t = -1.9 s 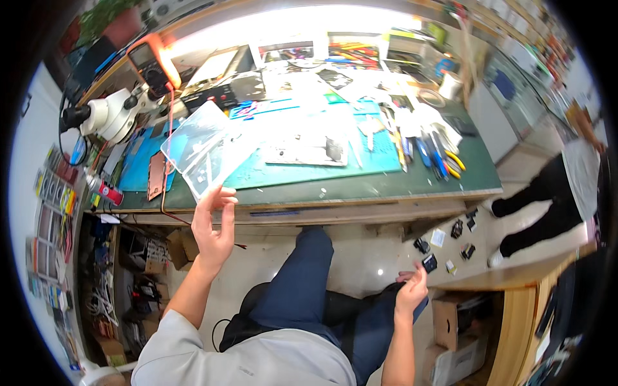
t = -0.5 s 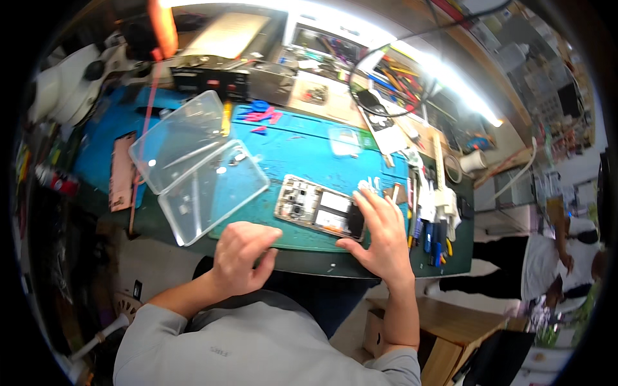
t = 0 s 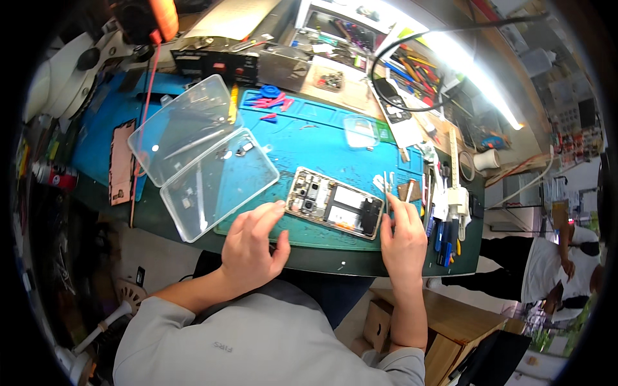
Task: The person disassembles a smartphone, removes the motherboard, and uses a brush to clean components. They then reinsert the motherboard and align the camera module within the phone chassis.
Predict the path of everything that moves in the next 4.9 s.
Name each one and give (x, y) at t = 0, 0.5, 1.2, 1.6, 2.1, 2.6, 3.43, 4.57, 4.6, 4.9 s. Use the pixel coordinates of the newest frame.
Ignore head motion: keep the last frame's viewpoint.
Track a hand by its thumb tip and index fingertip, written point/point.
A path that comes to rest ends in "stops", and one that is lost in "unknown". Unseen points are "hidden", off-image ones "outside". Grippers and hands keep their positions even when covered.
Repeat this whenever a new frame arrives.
opened smartphone chassis: (335, 203) (335, 203) (334, 206) (333, 211) (329, 219) stops
metal tweezers with yellow band: (390, 201) (413, 248) (394, 233) (402, 218) (306, 190) (296, 165) (292, 165) (361, 240) (363, 242) (348, 244)
small black camera module: (240, 152) (240, 152) (240, 152) (240, 152) (240, 152) (240, 152) (237, 153) (288, 220) (289, 221) (300, 222)
left hand: (279, 232)/(280, 210) (283, 233)/(281, 206) (278, 232)/(277, 204) (278, 230)/(282, 204) (278, 249)/(280, 250) (285, 257)/(289, 250) (282, 252)/(286, 249) (280, 221)/(297, 204) (280, 220)/(297, 203) (288, 222)/(304, 206)
right hand: (386, 218)/(389, 198) (396, 245)/(408, 227) (378, 237)/(385, 223) (392, 237)/(408, 218) (281, 194)/(284, 175) (267, 167)/(272, 154) (264, 166)/(268, 155) (360, 241)/(354, 232) (362, 241)/(356, 234) (324, 238)/(323, 233)

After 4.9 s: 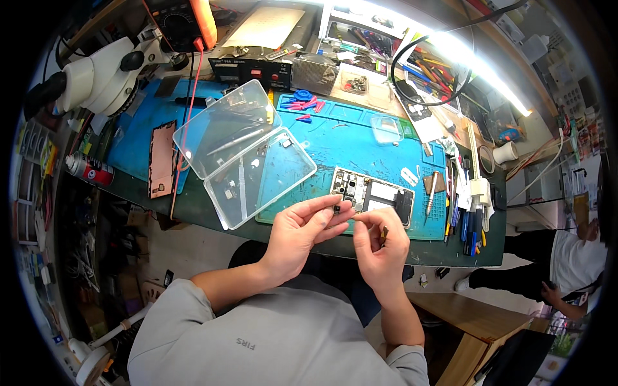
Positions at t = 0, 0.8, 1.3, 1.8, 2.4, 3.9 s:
metal tweezers with yellow band: (380, 232) (391, 236) (394, 251) (377, 226) (344, 236) (350, 246)
small black camera module: (337, 208) (349, 228) (357, 240) hidden hidden hidden
left hand: (326, 210)/(340, 196) (343, 228)/(356, 214) (349, 245)/(353, 232) (331, 234)/(336, 212) (319, 222)/(325, 183) (315, 226)/(324, 188)
right hand: (359, 224)/(359, 219) (355, 227)/(358, 229) (360, 244)/(364, 247) (367, 231)/(373, 229) (345, 210)/(344, 196) (348, 218)/(353, 203)

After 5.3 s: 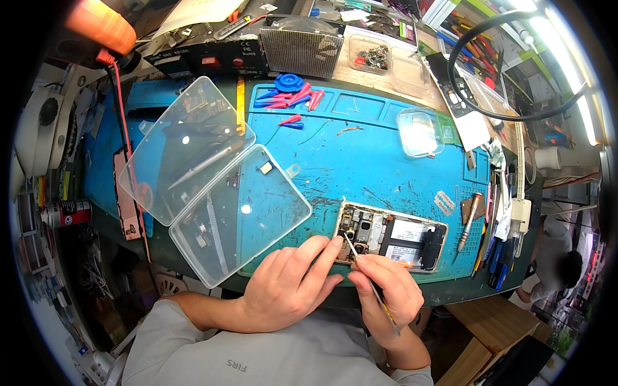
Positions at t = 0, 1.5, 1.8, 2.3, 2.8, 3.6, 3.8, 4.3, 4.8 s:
left hand: (330, 274)/(336, 239) (326, 271)/(334, 242) (326, 271)/(334, 242) (313, 268)/(329, 242) (305, 263)/(327, 239) stops

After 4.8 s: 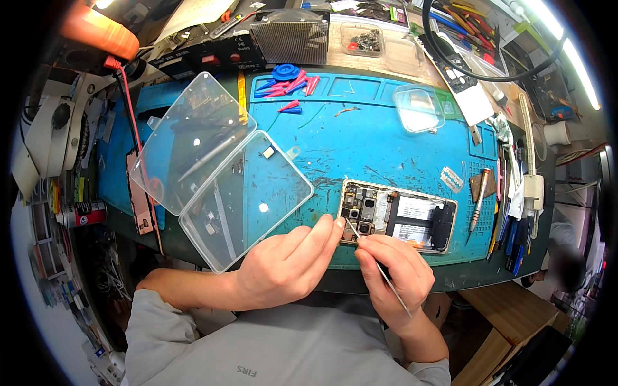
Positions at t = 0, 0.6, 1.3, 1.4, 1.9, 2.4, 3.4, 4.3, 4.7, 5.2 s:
metal tweezers with yellow band: (379, 268) (380, 269) (380, 262) (379, 262) (379, 262) (379, 264) (381, 268) (383, 268) (391, 273) (482, 255)
right hand: (358, 250)/(365, 242) (356, 253)/(364, 242) (347, 256)/(363, 234) (347, 256)/(362, 233) (349, 256)/(363, 235) (350, 254)/(363, 236) (354, 255)/(366, 240) (357, 252)/(366, 240) (364, 260)/(374, 249) (474, 245)/(487, 233)

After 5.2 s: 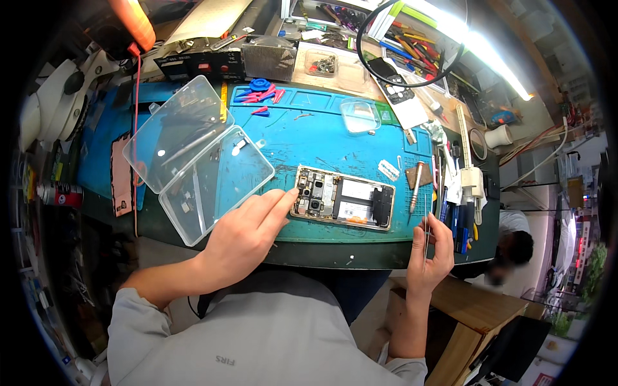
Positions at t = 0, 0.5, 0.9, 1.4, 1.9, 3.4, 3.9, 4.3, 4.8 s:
opened smartphone chassis: (343, 198) (343, 198) (343, 198) (343, 198) (333, 201) (330, 203) (322, 202) stops
metal tweezers with yellow band: (427, 234) (433, 225) (383, 192) (372, 200) (369, 204) (372, 226) (399, 206) (392, 200) (388, 199)
left hand: (279, 222)/(294, 194) (233, 232)/(240, 222) (298, 178)/(324, 135) (303, 181)/(333, 146) (330, 168)/(326, 161) (336, 270)/(315, 210) (357, 256)/(337, 197) (355, 252)/(336, 196) (353, 249)/(337, 198)
right hand: (418, 227)/(428, 216) (424, 215)/(434, 203) (360, 186)/(354, 166) (355, 203)/(350, 187) (354, 208)/(350, 190) (330, 240)/(365, 208) (387, 205)/(393, 172) (366, 205)/(364, 194) (365, 201)/(359, 194)

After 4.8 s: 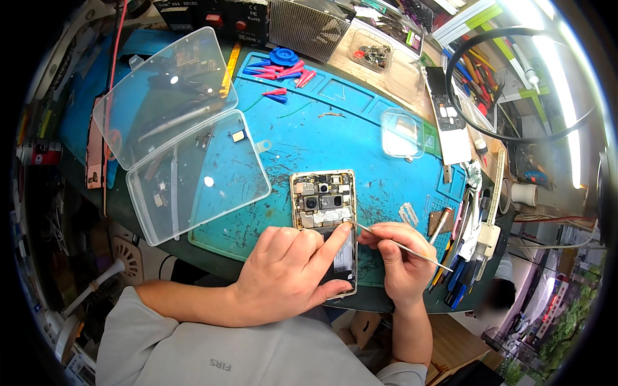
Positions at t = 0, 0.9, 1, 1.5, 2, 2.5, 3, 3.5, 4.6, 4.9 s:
metal tweezers with yellow band: (404, 247) (402, 247) (402, 247) (402, 249) (402, 249) (401, 249) (404, 246) hidden (409, 248) (430, 237)
left hand: (346, 288)/(345, 228) (344, 285)/(346, 228) (344, 285)/(346, 228) (339, 279)/(344, 228) (336, 276)/(344, 228) (322, 265)/(343, 227) (326, 267)/(345, 229) (324, 264)/(345, 229) (324, 259)/(345, 223) (330, 265)/(349, 239)

